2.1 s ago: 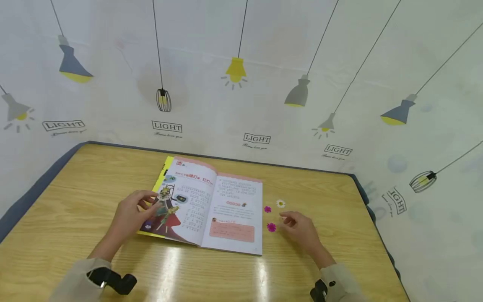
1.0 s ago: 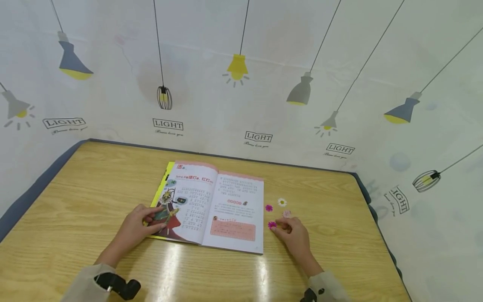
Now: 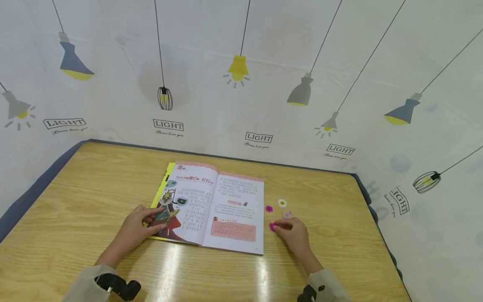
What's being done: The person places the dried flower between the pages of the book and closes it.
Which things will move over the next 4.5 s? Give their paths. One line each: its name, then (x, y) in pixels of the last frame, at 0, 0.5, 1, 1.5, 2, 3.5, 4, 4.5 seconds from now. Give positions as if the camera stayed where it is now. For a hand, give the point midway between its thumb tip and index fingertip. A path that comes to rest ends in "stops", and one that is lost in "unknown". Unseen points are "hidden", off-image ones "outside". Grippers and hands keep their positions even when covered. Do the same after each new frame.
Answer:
large magenta dried flower: (272, 226) (273, 226) (274, 226) (275, 223) (272, 219) (249, 209) stops
right hand: (273, 222) (273, 221) (275, 219) (277, 217) (274, 213) (251, 203) stops

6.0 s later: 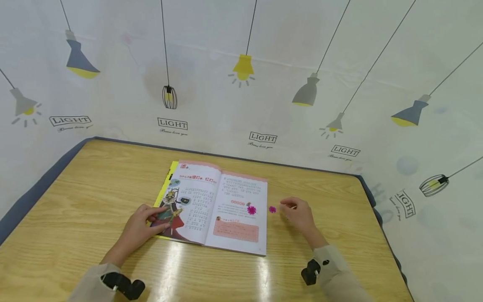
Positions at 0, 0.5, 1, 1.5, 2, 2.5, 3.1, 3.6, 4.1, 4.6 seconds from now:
pale pink dried flower: (290, 217) (290, 217) (290, 217) (290, 217) (290, 217) (289, 216) (288, 216) (288, 215) (281, 210) (267, 206)
right hand: (279, 202) (291, 205) (292, 210) (290, 212) (289, 212) (288, 212) (288, 212) (288, 211) (282, 207) (267, 201)

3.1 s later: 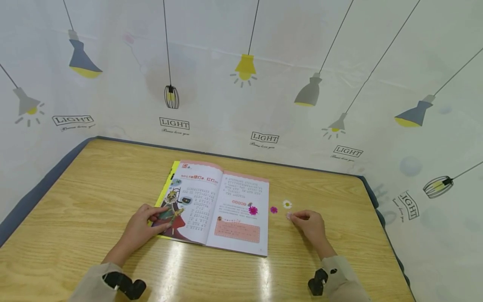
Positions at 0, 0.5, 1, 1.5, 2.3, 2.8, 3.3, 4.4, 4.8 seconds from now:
pale pink dried flower: (290, 216) (290, 216) (283, 211) (268, 206) (257, 198) (254, 198) stops
right hand: (290, 213) (290, 211) (284, 208) (269, 202) (257, 194) (254, 195) (255, 195) (256, 193) (262, 193)

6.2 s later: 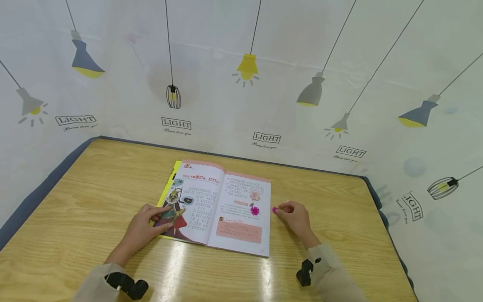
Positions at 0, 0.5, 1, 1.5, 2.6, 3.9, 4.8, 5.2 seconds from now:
small magenta dried flower: (275, 210) (275, 210) (275, 210) (275, 210) (269, 205) (242, 202) stops
right hand: (277, 207) (276, 207) (275, 207) (275, 208) (270, 203) (244, 200) (245, 198) (247, 197)

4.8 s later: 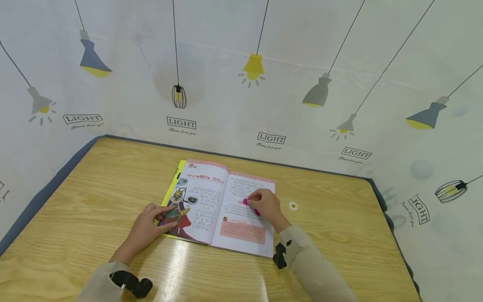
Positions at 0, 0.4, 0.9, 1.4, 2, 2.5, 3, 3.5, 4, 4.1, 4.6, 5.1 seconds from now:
right hand: (249, 199) (251, 197) (264, 195) (281, 197) (293, 200) (293, 201) (293, 202) (292, 203) (292, 204) (292, 204) (292, 203) (287, 201)

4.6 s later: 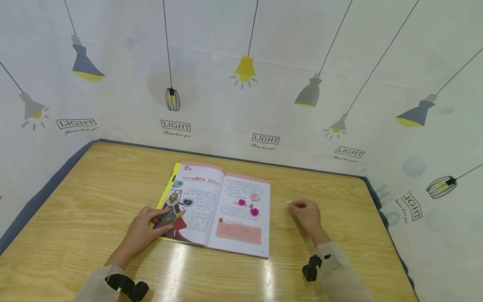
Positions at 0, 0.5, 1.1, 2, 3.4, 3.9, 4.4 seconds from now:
white dried daisy: (288, 204) (281, 201) (266, 204) (242, 218) stops
right hand: (288, 203) (282, 201) (267, 203) (245, 216) (242, 216) (254, 215) (265, 224)

